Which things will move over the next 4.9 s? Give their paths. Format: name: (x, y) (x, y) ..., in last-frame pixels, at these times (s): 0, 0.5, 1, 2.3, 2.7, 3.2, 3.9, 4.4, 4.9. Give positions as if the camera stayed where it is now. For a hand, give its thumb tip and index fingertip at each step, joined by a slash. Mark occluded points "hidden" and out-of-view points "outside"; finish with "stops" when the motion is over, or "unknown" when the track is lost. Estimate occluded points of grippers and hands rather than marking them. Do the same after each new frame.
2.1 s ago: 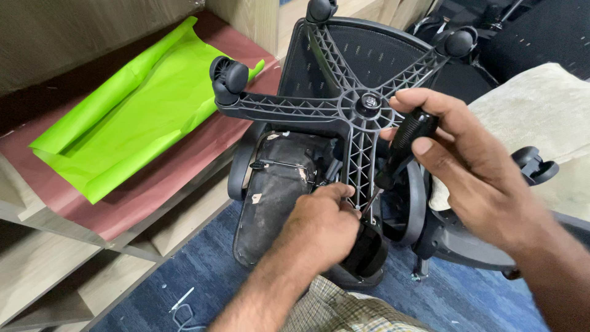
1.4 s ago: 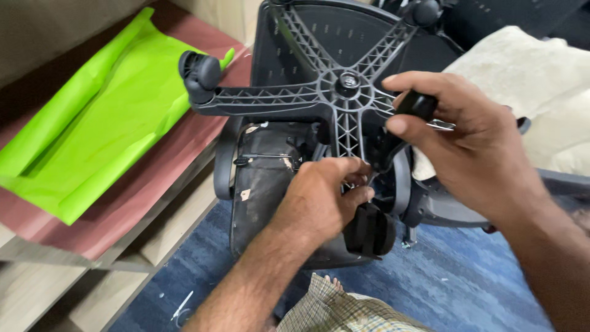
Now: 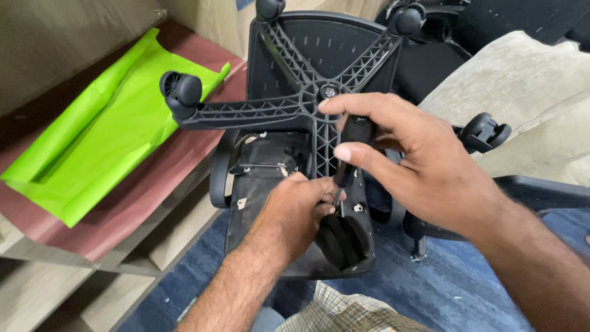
black-handled screwdriver: (348, 164) (336, 157) (344, 153) (362, 154) (357, 148) (342, 155) (351, 159) (346, 156) (335, 148)
black five-legged office chair base with casters: (326, 98) (317, 100) (311, 99) (306, 102) stops
left hand: (329, 207)/(337, 198) (302, 216)/(327, 192) (317, 209)/(329, 194) (328, 206)/(346, 178) (337, 207)/(342, 202) (328, 206)/(331, 199) (339, 210)/(336, 202) (337, 208)/(339, 196) (333, 205)/(333, 202)
right hand: (343, 155)/(329, 110) (336, 146)/(329, 94) (350, 135)/(355, 88) (369, 149)/(377, 88) (368, 145)/(381, 74) (341, 157)/(345, 101) (361, 147)/(351, 100) (364, 140)/(344, 96) (346, 132)/(337, 96)

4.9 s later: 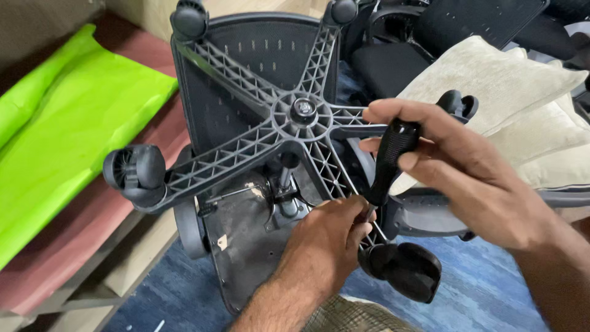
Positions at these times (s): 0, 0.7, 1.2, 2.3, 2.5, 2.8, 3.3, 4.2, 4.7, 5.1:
black-handled screwdriver: (384, 178) (387, 178) (398, 181) (388, 182) (382, 178) (378, 180) (394, 180) (417, 179) (417, 176) (416, 173)
left hand: (367, 229)/(364, 224) (414, 209)/(385, 179) (422, 201)/(386, 190) (394, 211)/(385, 201) (394, 202)/(384, 190) (396, 201)/(393, 183) (402, 204)/(383, 193) (429, 200)/(410, 169) (416, 201)/(405, 186) (417, 192)/(402, 180)
right hand: (399, 161)/(379, 119) (390, 164)/(362, 127) (416, 168)/(373, 129) (385, 182)/(363, 134) (397, 169)/(370, 122) (380, 186)/(365, 138) (390, 188)/(388, 136) (428, 175)/(413, 128) (438, 174)/(420, 121) (434, 178)/(414, 126)

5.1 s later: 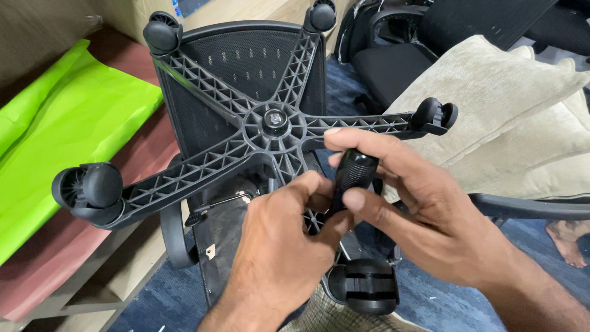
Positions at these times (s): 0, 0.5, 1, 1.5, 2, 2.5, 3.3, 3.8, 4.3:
black-handled screwdriver: (344, 196) (337, 195) (320, 199) (312, 197) (330, 204) (337, 220) (340, 219) (333, 205) (318, 203)
left hand: (348, 215)/(337, 201) (341, 218)/(337, 205) (323, 226)/(328, 208) (315, 223)/(304, 220) (344, 222)/(332, 219) (357, 237)/(337, 222) (352, 234)/(332, 217) (337, 225)/(340, 205) (335, 217)/(330, 197)
right hand: (355, 203)/(335, 147) (330, 207)/(316, 142) (313, 220)/(299, 153) (312, 202)/(303, 150) (322, 209)/(306, 153) (335, 225)/(312, 172) (341, 222)/(317, 181) (334, 198)/(322, 158) (327, 201)/(317, 150)

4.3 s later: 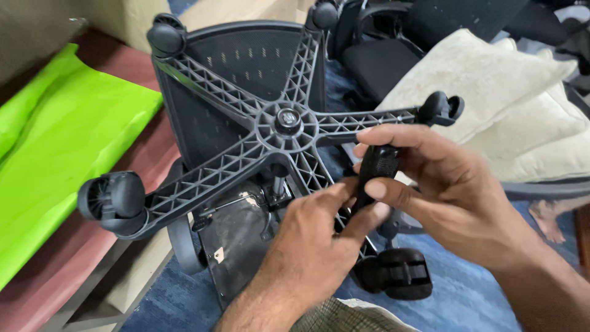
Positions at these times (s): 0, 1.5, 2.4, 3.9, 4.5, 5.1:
black-handled screwdriver: (367, 192) (374, 184) (362, 186) (365, 186) (369, 188) (380, 188)
left hand: (388, 204)/(374, 186) (386, 207)/(369, 199) (372, 209)/(361, 187) (380, 211)/(366, 197) (367, 303)/(390, 257) (337, 266)/(352, 218)
right hand: (377, 189)/(363, 140) (391, 184)/(356, 132) (365, 187)/(346, 139) (364, 193)/(354, 140) (362, 175)/(363, 124) (382, 170)/(383, 127)

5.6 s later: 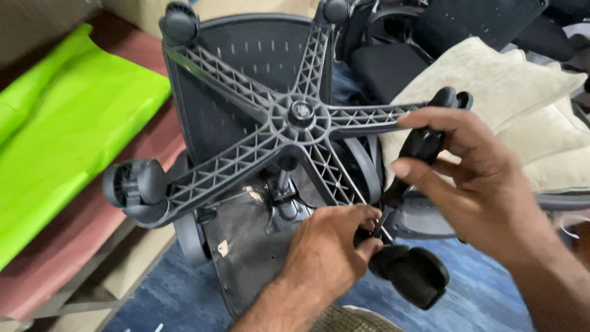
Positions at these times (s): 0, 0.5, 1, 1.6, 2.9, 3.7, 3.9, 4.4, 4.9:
black-handled screwdriver: (402, 181) (428, 184) (425, 183) (399, 173) (403, 162) (405, 171) (395, 175) (398, 179) (419, 177)
left hand: (380, 245)/(377, 214) (394, 234)/(391, 222) (427, 216)/(407, 198) (397, 199)/(389, 190) (417, 186)/(392, 173) (419, 186)/(406, 170) (403, 191)/(388, 182) (411, 200)/(373, 206) (422, 203)/(402, 193)
right hand: (398, 169)/(398, 126) (413, 173)/(415, 131) (422, 168)/(413, 129) (392, 163)/(384, 123) (404, 142)/(406, 95) (413, 152)/(405, 103) (396, 162)/(390, 109) (405, 162)/(388, 117) (405, 169)/(407, 118)

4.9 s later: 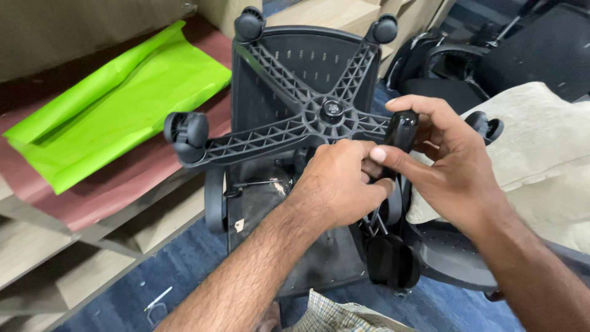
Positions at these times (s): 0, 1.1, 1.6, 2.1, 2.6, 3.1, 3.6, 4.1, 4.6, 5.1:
black-handled screwdriver: (392, 164) (369, 153) (370, 155) (365, 155) (358, 156) (371, 157) (371, 152) (375, 157) (385, 162) (379, 165)
left hand: (389, 188)/(377, 179) (368, 167)/(366, 162) (371, 178)/(362, 173) (371, 175)/(365, 159) (366, 172)/(354, 165) (376, 176)/(370, 176) (376, 169)/(366, 164) (385, 181)/(374, 176) (401, 183)/(385, 163) (395, 189)/(371, 165)
right hand: (380, 154)/(389, 109) (373, 139)/(380, 86) (359, 148)/(372, 101) (357, 145)/(369, 107) (358, 147)/(363, 103) (363, 147)/(372, 105) (362, 145)/(370, 99) (370, 150)/(374, 111) (386, 152)/(382, 110) (375, 156)/(373, 113)

